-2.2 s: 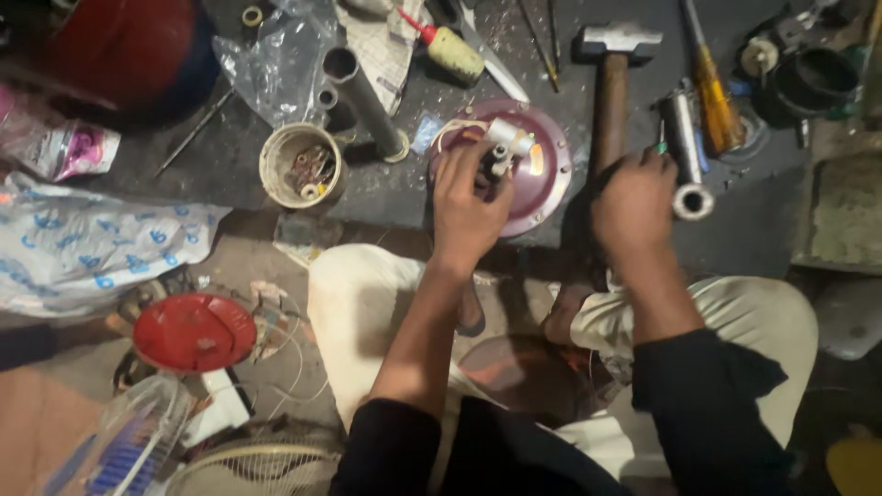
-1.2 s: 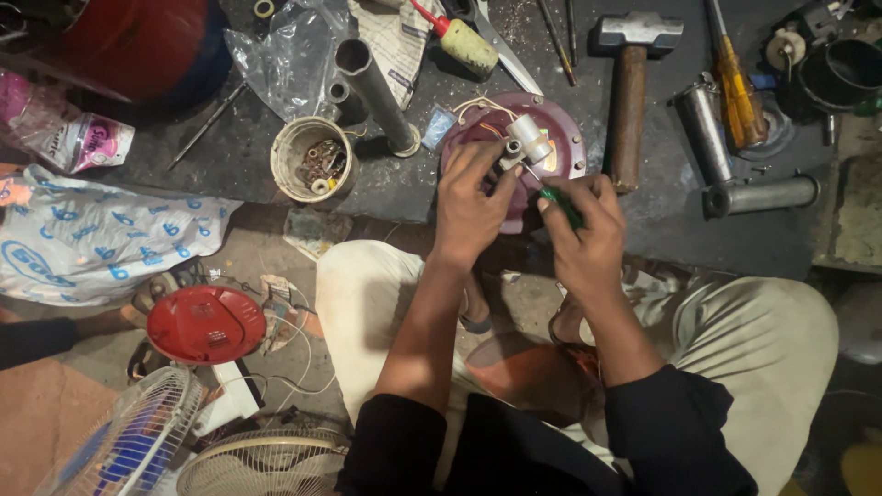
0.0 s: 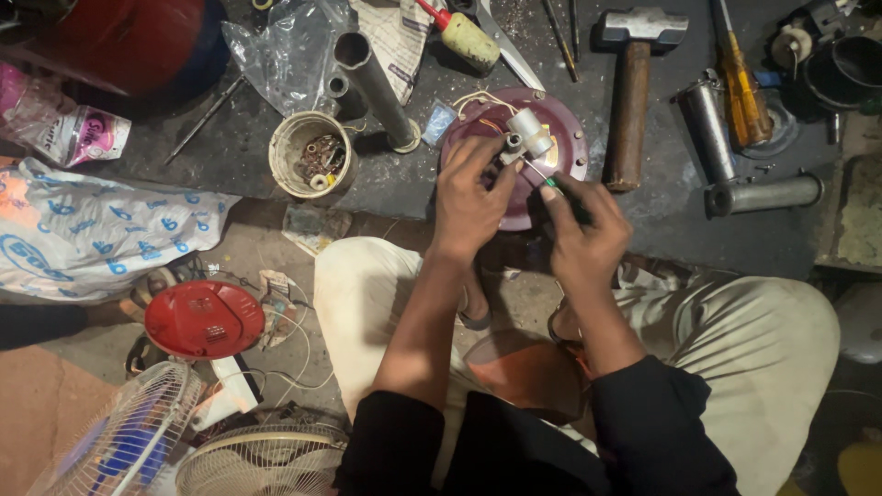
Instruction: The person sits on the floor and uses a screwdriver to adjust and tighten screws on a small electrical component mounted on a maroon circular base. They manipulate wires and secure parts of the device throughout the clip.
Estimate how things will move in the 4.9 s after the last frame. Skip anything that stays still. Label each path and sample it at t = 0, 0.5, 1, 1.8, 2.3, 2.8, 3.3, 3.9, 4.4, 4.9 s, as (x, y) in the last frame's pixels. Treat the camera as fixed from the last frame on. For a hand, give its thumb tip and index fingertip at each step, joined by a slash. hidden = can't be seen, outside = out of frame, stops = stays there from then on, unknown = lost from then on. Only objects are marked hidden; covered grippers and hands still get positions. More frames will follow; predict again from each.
maroon fan motor with capacitor: (521, 154) (516, 177) (507, 180) (507, 183) (519, 170) (503, 181) (509, 150) (538, 146) (534, 147) (530, 160)
small green screwdriver: (558, 190) (565, 211) (540, 209) (539, 214) (531, 182) (519, 212) (635, 168) (684, 158) stops
left hand: (515, 164)/(507, 139) (510, 194)/(500, 167) (491, 197)/(485, 170) (491, 200)/(489, 172) (498, 186)/(497, 156) (477, 201)/(483, 172) (510, 149)/(491, 126) (549, 146)/(530, 118) (547, 145)/(527, 126) (546, 158)/(522, 140)
right hand: (548, 191)/(559, 177) (539, 218)/(555, 205) (527, 217)/(524, 217) (537, 210)/(529, 232) (534, 215)/(538, 204) (516, 215)/(509, 227) (608, 171)/(625, 136) outside outside (873, 55)/outside

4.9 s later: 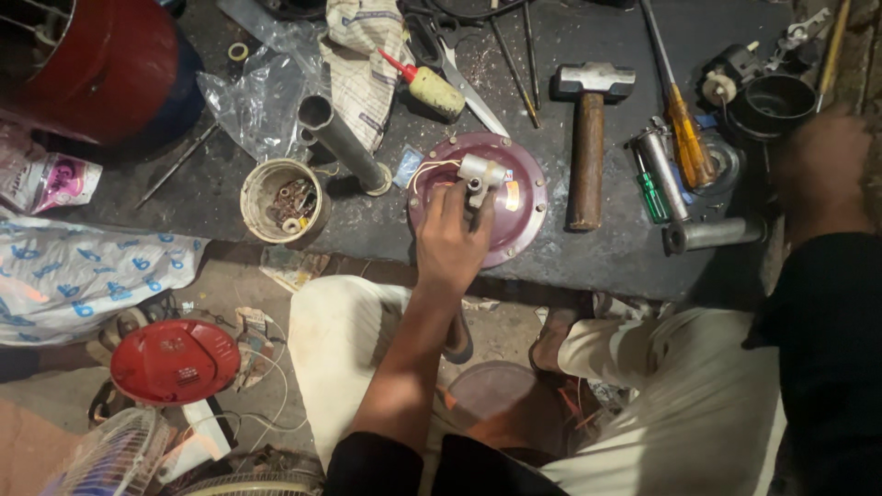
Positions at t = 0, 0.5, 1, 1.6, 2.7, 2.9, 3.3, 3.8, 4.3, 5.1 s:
maroon fan motor with capacitor: (485, 197) (463, 239) (463, 239) (463, 239) (463, 239) (463, 239) (469, 231) (458, 233) stops
long screwdriver shaft with yellow sleeve: (832, 55) (727, 174) (499, 450) (484, 439) (552, 413) (567, 347) (540, 350) (520, 350) (516, 344) (502, 348)
large green screwdriver handle: hidden (754, 292) (739, 411) (672, 355) (613, 458) (642, 460) (629, 457) (602, 464) (595, 457) (568, 464)
left hand: (492, 198)/(469, 181) (572, 310)/(546, 267) (506, 453)/(501, 434) (486, 443)/(478, 438) (526, 406)/(533, 394) (474, 305)/(443, 273) (460, 250)/(447, 216) (446, 256)/(435, 226) (444, 252)/(435, 221) (439, 253)/(430, 227)
right hand: (772, 115)/(841, 89) (727, 315)/(736, 316) (693, 424)/(695, 383) (653, 369)/(702, 302) (585, 473)/(585, 431) (614, 465)/(617, 422) (603, 460)/(610, 417) (578, 469)/(583, 427) (569, 459)/(572, 422) (552, 458)/(560, 432)

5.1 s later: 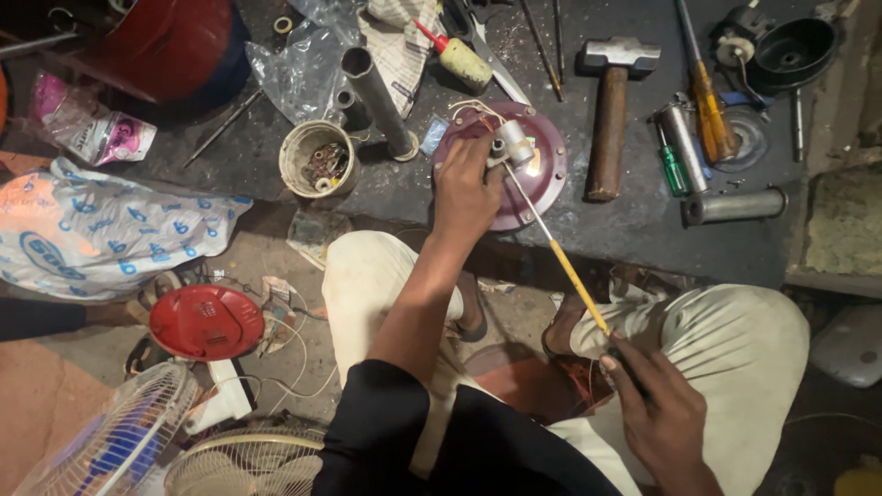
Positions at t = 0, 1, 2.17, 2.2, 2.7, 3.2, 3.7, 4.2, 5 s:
maroon fan motor with capacitor: (509, 165) (502, 163) (507, 163) (506, 163) (502, 160) (504, 160) (506, 156) (496, 158) (489, 159)
long screwdriver shaft with yellow sleeve: (562, 258) (550, 262) (543, 265) (542, 265) (541, 259) (541, 262) (545, 257) stops
large green screwdriver handle: (630, 369) (615, 371) (597, 388) (597, 388) (597, 377) (589, 382) (598, 381) (607, 367) (600, 371)
left hand: (499, 167)/(495, 136) (489, 165)/(488, 131) (487, 162)/(492, 131) (486, 163)/(492, 131) (486, 159)/(491, 126) (486, 158)/(491, 128) (489, 157)/(491, 125) (482, 158)/(484, 127) (480, 158)/(478, 124)
right hand: (613, 365)/(621, 340) (591, 369)/(600, 347) (596, 357)/(575, 363) (597, 356)/(576, 368) (585, 363)/(592, 344) (596, 356)/(581, 364) (592, 358)/(589, 349) (590, 357)/(604, 337) (594, 359)/(602, 342)

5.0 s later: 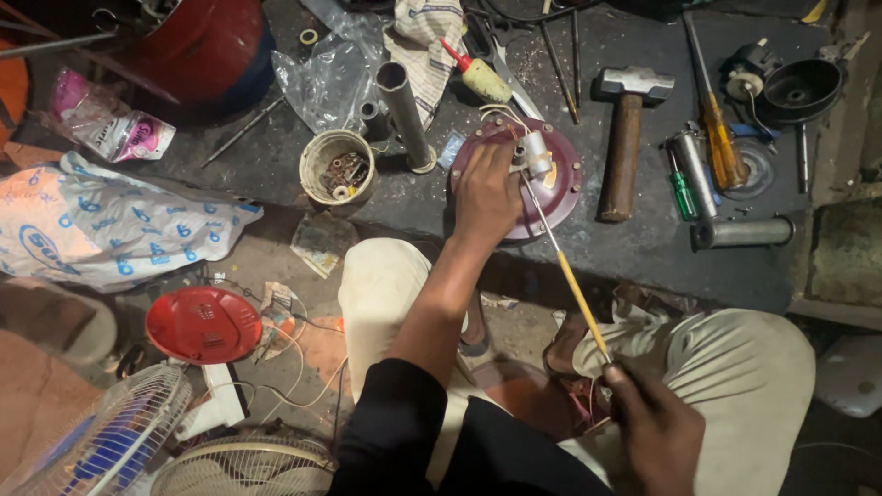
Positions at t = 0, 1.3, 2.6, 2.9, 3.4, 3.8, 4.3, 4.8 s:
long screwdriver shaft with yellow sleeve: (569, 271) (558, 276) (586, 279) (587, 280) (592, 274) stops
large green screwdriver handle: (624, 390) (606, 414) (647, 397) (657, 397) (661, 395) (660, 391) stops
left hand: (513, 175)/(515, 143) (510, 177)/(515, 145) (532, 178)/(520, 145) stops
right hand: (619, 377)/(626, 361) (604, 385)/(591, 378) (629, 385)/(631, 363) (632, 391)/(641, 365) (634, 386)/(650, 362) stops

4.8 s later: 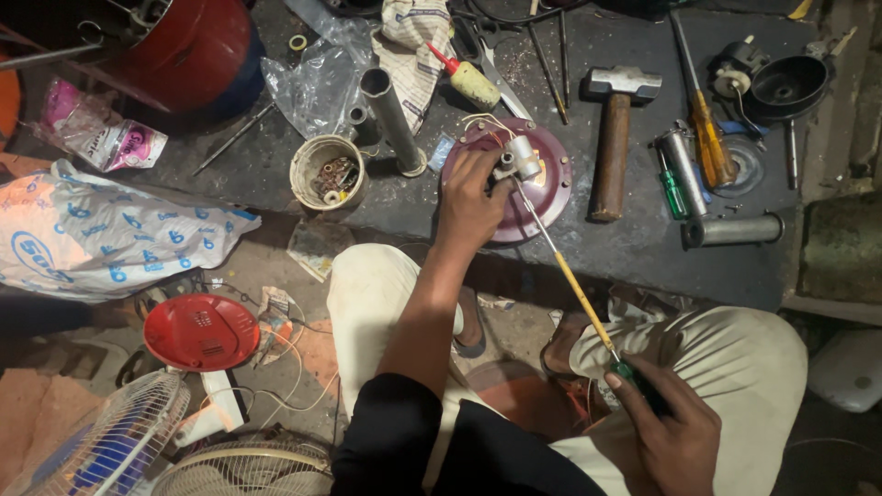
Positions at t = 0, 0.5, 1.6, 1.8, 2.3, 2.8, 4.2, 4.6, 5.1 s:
long screwdriver shaft with yellow sleeve: (568, 270) (568, 270) (561, 265) (562, 266) (553, 268) (545, 273) stops
large green screwdriver handle: (639, 387) (641, 385) (631, 381) (633, 386) (622, 404) (596, 394) (603, 400) (595, 399) (593, 387)
left hand: (509, 183)/(501, 152) (509, 182)/(502, 152) (497, 175)/(498, 147) stops
right hand: (612, 382)/(627, 358) (616, 381)/(627, 355) (608, 370)/(617, 347) (614, 370)/(613, 361) (619, 370)/(606, 373) (579, 384)/(585, 371) (599, 366)/(581, 365) (589, 371)/(575, 366) (585, 372)/(582, 365)

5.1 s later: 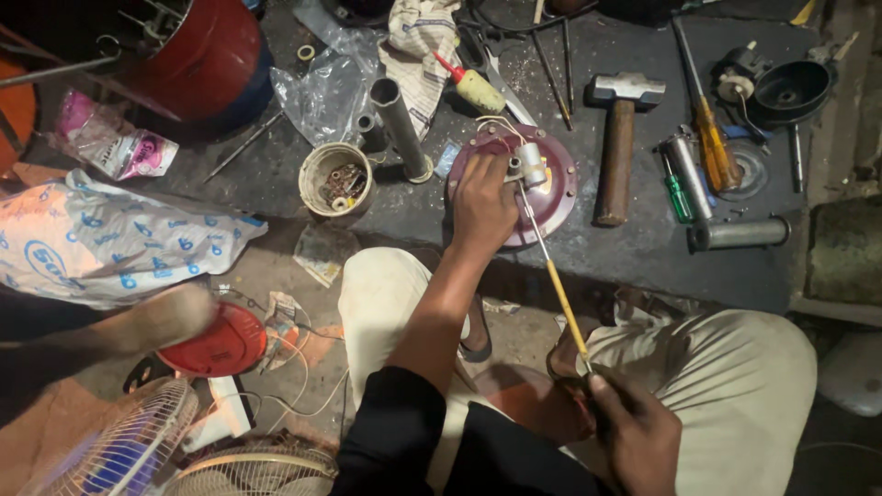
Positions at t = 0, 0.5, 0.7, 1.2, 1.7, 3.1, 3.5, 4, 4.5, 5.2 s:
maroon fan motor with capacitor: (522, 183) (519, 184) (522, 182) (519, 183) (538, 191) (526, 178) (528, 180) (535, 181) (533, 187) (568, 132)
long screwdriver shaft with yellow sleeve: (557, 280) (562, 277) (567, 274) (560, 275) (564, 276) (566, 271) (565, 271) (567, 273) (576, 280) (610, 58)
large green screwdriver handle: (606, 398) (616, 399) (625, 388) (614, 401) (617, 399) (619, 384) (616, 386) (611, 384) (629, 403) (641, 186)
left hand: (506, 185)/(509, 157) (508, 185)/(508, 158) (510, 183)/(509, 155) (509, 178)/(510, 147) (519, 173)/(508, 153) (522, 181)/(518, 142) (516, 176)/(518, 143) (519, 176)/(527, 144) (515, 177)/(532, 139) (562, 117)/(547, 77)
right hand: (599, 383)/(595, 376) (598, 385)/(602, 367) (607, 378)/(615, 357) (610, 368)/(598, 375) (611, 368)/(599, 363) (603, 369)/(602, 351) (605, 368)/(601, 351) (602, 361)/(599, 348) (628, 373)/(614, 364) (641, 191)/(664, 147)

